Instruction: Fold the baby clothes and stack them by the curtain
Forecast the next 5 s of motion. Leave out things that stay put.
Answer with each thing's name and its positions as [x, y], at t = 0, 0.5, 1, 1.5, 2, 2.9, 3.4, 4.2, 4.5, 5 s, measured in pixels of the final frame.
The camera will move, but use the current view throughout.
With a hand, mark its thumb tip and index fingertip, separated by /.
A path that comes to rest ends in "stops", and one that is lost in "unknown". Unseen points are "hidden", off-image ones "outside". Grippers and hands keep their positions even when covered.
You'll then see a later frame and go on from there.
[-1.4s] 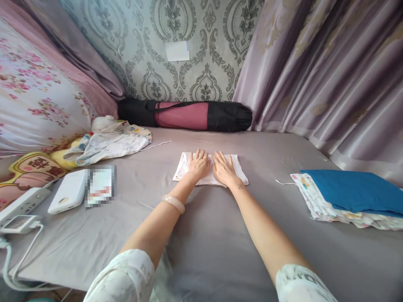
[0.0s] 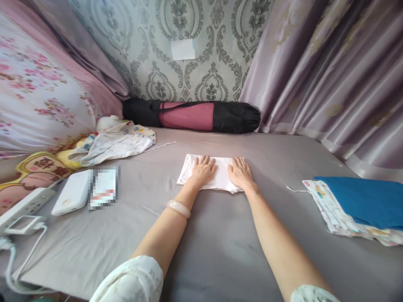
left hand: [216, 166]/[214, 160] [200, 161]/[195, 156] [184, 151]/[187, 153] [175, 154]/[178, 153] [178, 155]/[181, 155] [178, 155]/[182, 155] [177, 154]/[181, 155] [180, 153]/[183, 153] [182, 153]/[186, 154] [195, 156]/[198, 155]
right hand: [230, 165]/[233, 159] [233, 165]/[238, 160] [229, 164]/[233, 156] [224, 167]/[226, 161] [203, 164]/[207, 157] [185, 163]/[190, 155] [183, 163]/[188, 156] [196, 166]/[198, 157] [196, 169]/[200, 160] [209, 167]/[211, 159]

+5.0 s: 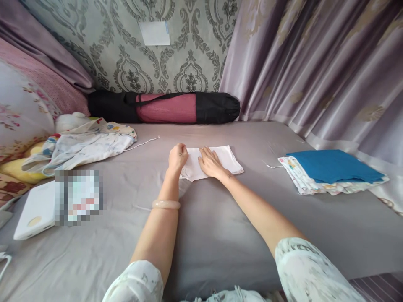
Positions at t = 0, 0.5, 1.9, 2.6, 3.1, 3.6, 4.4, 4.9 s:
folded white baby garment: [209, 162] [209, 162] [206, 163] [208, 163] [232, 159] [318, 160] [360, 162] [352, 164]
left hand: [184, 148]/[187, 148] [204, 158]/[200, 151] [180, 160]/[175, 160] [181, 158]/[178, 159] unknown
right hand: [200, 157]/[200, 149] [214, 158]/[213, 151] [227, 159]/[229, 159] [228, 157]/[229, 159] [254, 152]/[254, 152] unknown

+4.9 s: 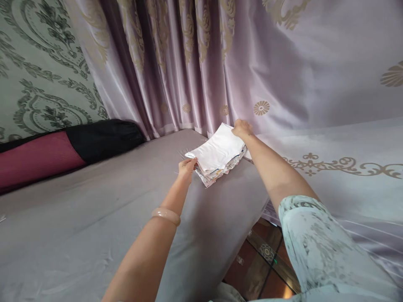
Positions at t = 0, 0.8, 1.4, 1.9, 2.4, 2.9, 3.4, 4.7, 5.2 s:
left hand: [197, 158]/[198, 162] [203, 166]/[196, 164] [211, 171]/[208, 161] [213, 181]/[213, 168] [151, 201]/[152, 191] [92, 224]/[99, 212] [94, 224]/[96, 212] outside unknown

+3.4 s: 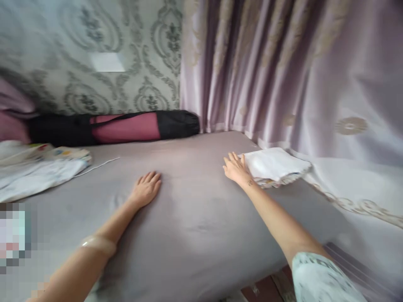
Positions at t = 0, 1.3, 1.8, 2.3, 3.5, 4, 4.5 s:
white baby shirt with blue trim: [38, 174] [38, 174] [27, 175] hidden [146, 167] [152, 169] [179, 171]
left hand: [159, 182]/[160, 175] [14, 192]/[12, 186] outside unknown
right hand: [225, 167]/[224, 160] [158, 183]/[161, 176] [157, 183]/[160, 176] [158, 183]/[160, 176] [155, 166]/[153, 164] [174, 148]/[171, 149] [185, 152]/[189, 156]

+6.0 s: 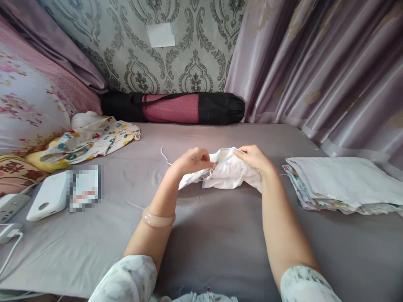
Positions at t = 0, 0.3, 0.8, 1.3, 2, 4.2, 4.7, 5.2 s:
white baby shirt with blue trim: [224, 171] [220, 177] [218, 177] [218, 176] [223, 173] [208, 136] [208, 141] [210, 136]
left hand: [215, 165]/[209, 165] [208, 182]/[206, 172] [200, 174]/[202, 171] [196, 159]/[202, 159] [207, 154]/[205, 153] [181, 98]/[181, 103] [182, 100]/[181, 107] [179, 102]/[183, 106]
right hand: [232, 152]/[235, 159] [230, 172]/[236, 175] [230, 175]/[235, 177] [230, 173]/[235, 176] [236, 167]/[235, 167] [247, 92]/[247, 102] [245, 102]/[242, 107] [246, 103]/[240, 106]

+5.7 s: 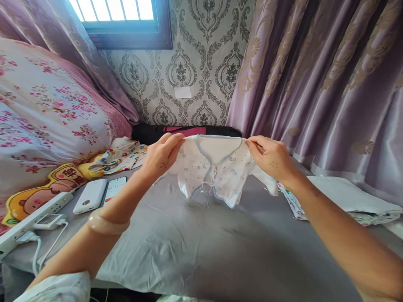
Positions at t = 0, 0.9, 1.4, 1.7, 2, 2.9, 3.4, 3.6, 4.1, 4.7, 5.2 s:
white baby shirt with blue trim: [214, 166] [211, 207] [210, 207] [210, 194] [210, 188] [211, 184] stops
left hand: [182, 143]/[185, 139] [193, 175]/[193, 179] [198, 173]/[197, 176] [200, 166]/[197, 168] [200, 163]/[197, 164] [217, 169]/[219, 167] [224, 174]/[224, 169] stops
right hand: [249, 142]/[244, 145] [228, 178]/[228, 181] [222, 176]/[222, 178] [221, 170]/[222, 171] [219, 166]/[221, 167] [245, 169]/[246, 171] [252, 174]/[244, 174] [255, 175]/[250, 175] [254, 175]/[257, 176] [256, 171]/[256, 171] [224, 170]/[225, 167]

